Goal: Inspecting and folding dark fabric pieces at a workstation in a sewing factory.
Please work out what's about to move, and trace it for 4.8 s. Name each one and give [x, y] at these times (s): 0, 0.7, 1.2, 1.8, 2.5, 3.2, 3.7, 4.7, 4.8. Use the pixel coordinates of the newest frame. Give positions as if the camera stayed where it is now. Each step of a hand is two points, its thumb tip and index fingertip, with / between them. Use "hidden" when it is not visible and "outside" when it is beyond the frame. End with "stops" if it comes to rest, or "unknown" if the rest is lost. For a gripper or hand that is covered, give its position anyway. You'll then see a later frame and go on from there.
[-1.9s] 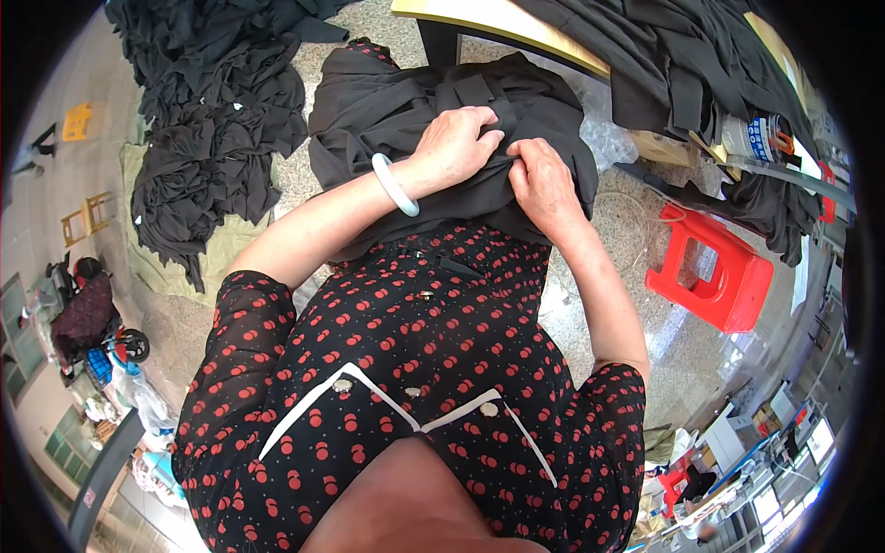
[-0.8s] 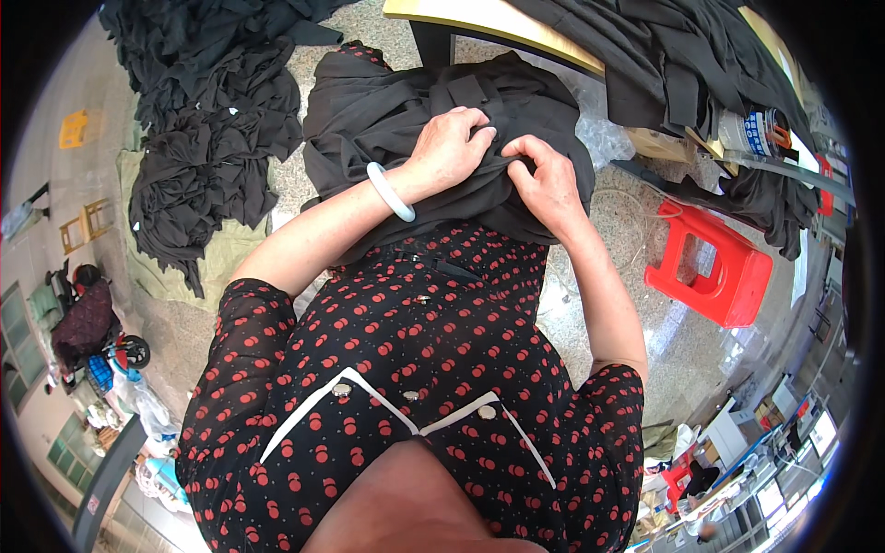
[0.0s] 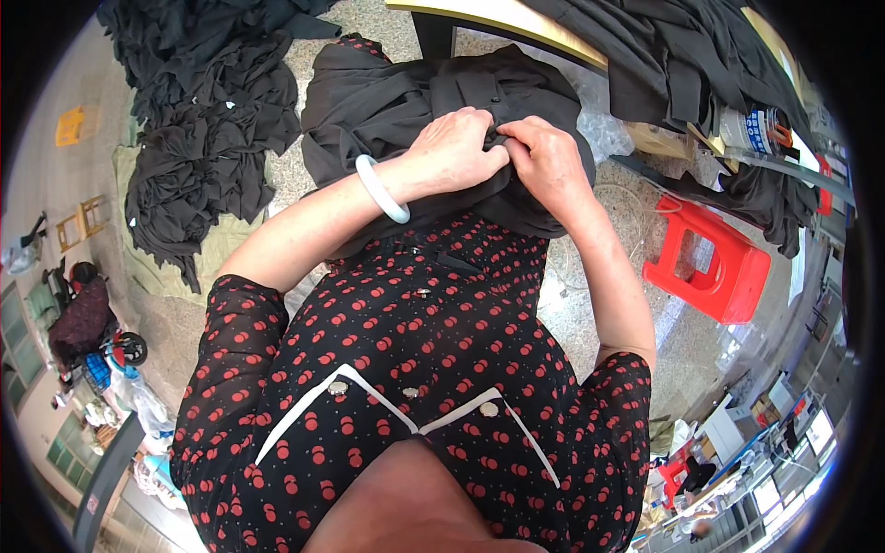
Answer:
dark gray buttoned garment: [449, 138] [449, 138] [440, 146] [455, 158] [452, 151] [431, 141] [412, 127] [451, 159] [455, 160]
left hand: [494, 144]/[482, 128] [465, 142]/[465, 135] [432, 150]/[433, 144] [475, 127]/[452, 143] [469, 112]/[457, 124] [489, 99]/[480, 105] [481, 113]/[476, 113] [482, 113]/[470, 116] [483, 114]/[469, 117]
right hand: [513, 139]/[506, 129] [494, 147]/[490, 137] [458, 155]/[457, 147] [509, 173]/[510, 165] [504, 130]/[499, 121] [505, 112]/[500, 106] [498, 123]/[495, 118] [507, 125]/[502, 115] [509, 126]/[504, 117]

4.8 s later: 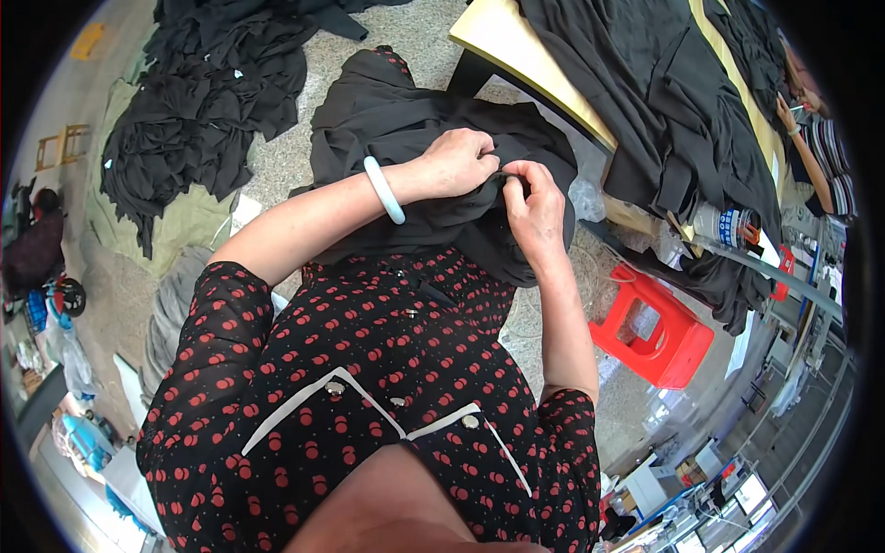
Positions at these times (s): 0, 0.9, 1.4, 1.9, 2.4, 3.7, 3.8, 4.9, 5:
dark gray buttoned garment: [456, 196] [457, 200] [453, 203] [446, 171] [448, 203] hidden [114, 37] hidden hidden
dark gray buttoned garment: hidden hidden hidden hidden hidden [442, 169] [444, 167] [495, 187] [468, 180]
left hand: [494, 162]/[479, 160] [496, 162]/[483, 162] [490, 170]/[481, 167] [485, 183]/[479, 178] [478, 179]/[476, 173] unknown
right hand: [516, 180]/[513, 170] [509, 185]/[509, 176] [504, 183]/[505, 172] [504, 186]/[505, 178] [500, 189]/[503, 180] [559, 206]/[562, 208] [539, 193]/[549, 197] [696, 379]/[692, 348] [672, 334]/[669, 321]

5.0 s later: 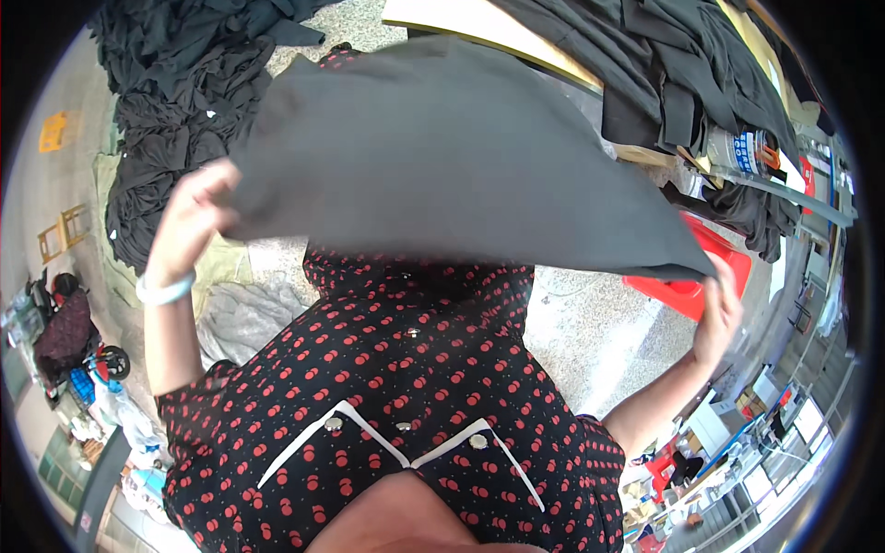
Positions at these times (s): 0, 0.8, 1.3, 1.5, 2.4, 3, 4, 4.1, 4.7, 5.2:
dark gray buttoned garment: [449, 166] [440, 211] [432, 156] [440, 214] [421, 212] [454, 195] [455, 187] [456, 186] [457, 198] [453, 193]
left hand: [235, 206]/[251, 187] [368, 168]/[376, 149] [154, 187]/[177, 158] [312, 274]/[304, 269] [317, 242]/[322, 227] [467, 204]/[447, 193] [475, 165]/[454, 169] [474, 153]/[457, 155] [468, 170]/[456, 173] [465, 179]/[452, 178]
right hand: [706, 284]/[701, 268] [556, 242]/[557, 223] [670, 230]/[678, 215] [590, 271]/[587, 258] [488, 205]/[495, 196] [449, 237]/[455, 227] [484, 190]/[482, 179] [482, 192]/[479, 181] [484, 186]/[483, 178] [483, 181]/[480, 172]

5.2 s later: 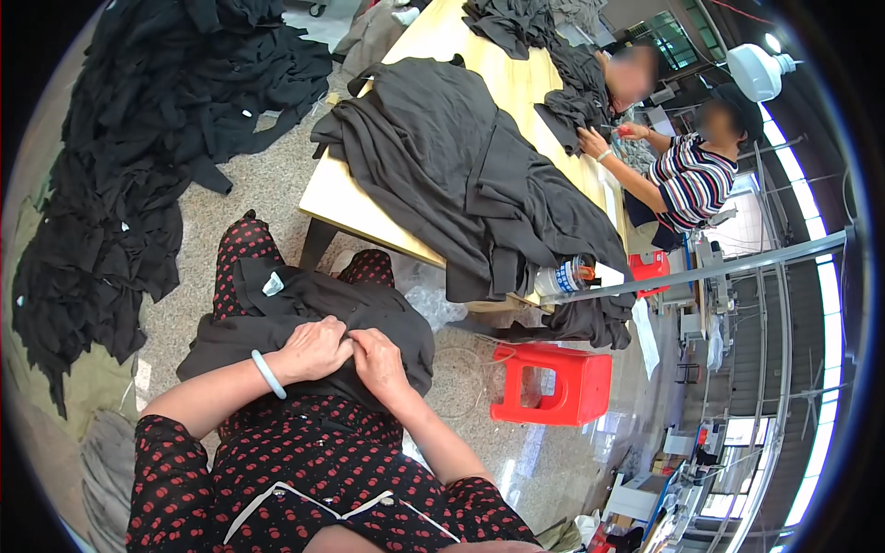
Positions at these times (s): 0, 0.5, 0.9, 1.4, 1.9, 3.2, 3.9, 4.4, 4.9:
dark gray buttoned garment: [332, 353] [327, 353] [329, 360] [327, 366] [337, 370] [341, 368] [339, 369] [337, 363] [335, 371]
left hand: [342, 341]/[332, 340] [339, 340]/[334, 335] [334, 334]/[332, 328] [348, 343]/[326, 358] [372, 341]/[356, 341] [367, 339]/[360, 342] [365, 346]/[356, 345] [362, 349]/[354, 343] [356, 344]/[355, 338]
right hand: [356, 342]/[354, 335] [355, 345]/[353, 339] [351, 336]/[351, 329] [365, 383]/[368, 373] [381, 366]/[379, 359] [376, 353]/[376, 343] stops

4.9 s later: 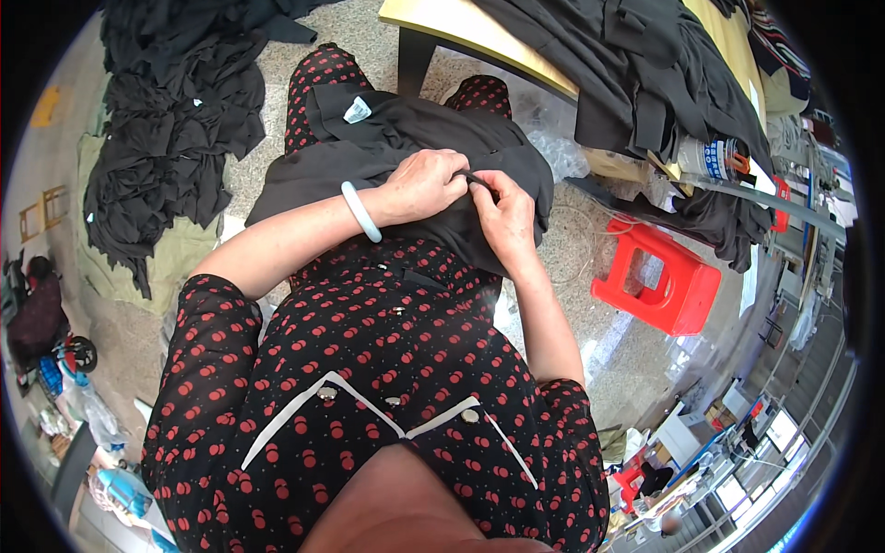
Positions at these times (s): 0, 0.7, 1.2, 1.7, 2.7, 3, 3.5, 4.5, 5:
left hand: [458, 179]/[457, 172] [446, 186]/[440, 167] [453, 143]/[444, 166] [492, 159]/[463, 172] [477, 145]/[472, 136] [475, 146]/[467, 138] [484, 148]/[478, 144] [482, 165]/[473, 165] [473, 179]/[473, 168]
right hand: [479, 187]/[478, 180] [471, 182]/[477, 172] [474, 220]/[485, 208] [492, 193]/[493, 184] [500, 188]/[502, 183] [498, 174]/[496, 168] [487, 180]/[488, 172] stops

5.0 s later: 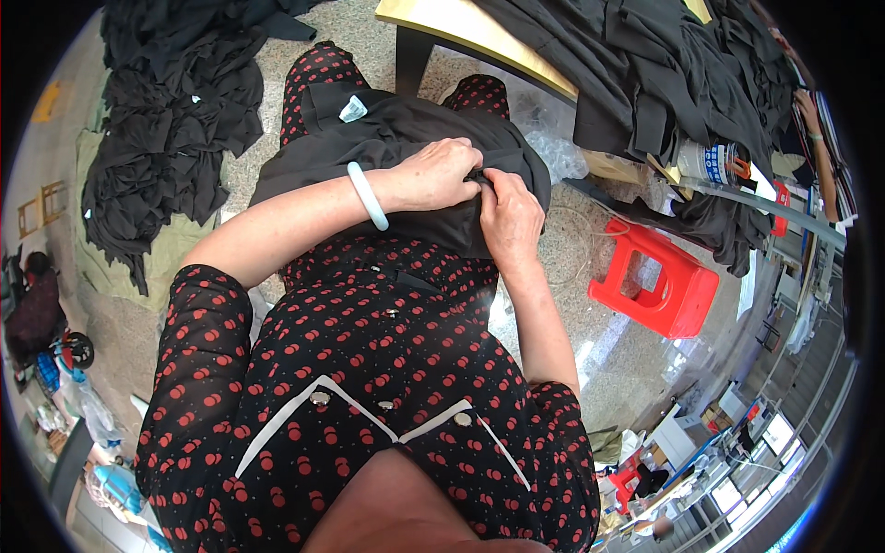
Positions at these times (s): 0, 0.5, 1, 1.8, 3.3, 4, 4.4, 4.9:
dark gray garment with white label: [398, 113] [398, 113] [398, 113] [398, 113] [398, 113] [448, 183] [478, 111] [422, 226]
right hand: [489, 185]/[490, 173] [487, 182]/[488, 171] [482, 184]/[483, 173] [471, 187]/[459, 187] [574, 189]/[573, 180] [529, 224]/[523, 209] [624, 221]/[648, 190] [520, 261]/[511, 235]

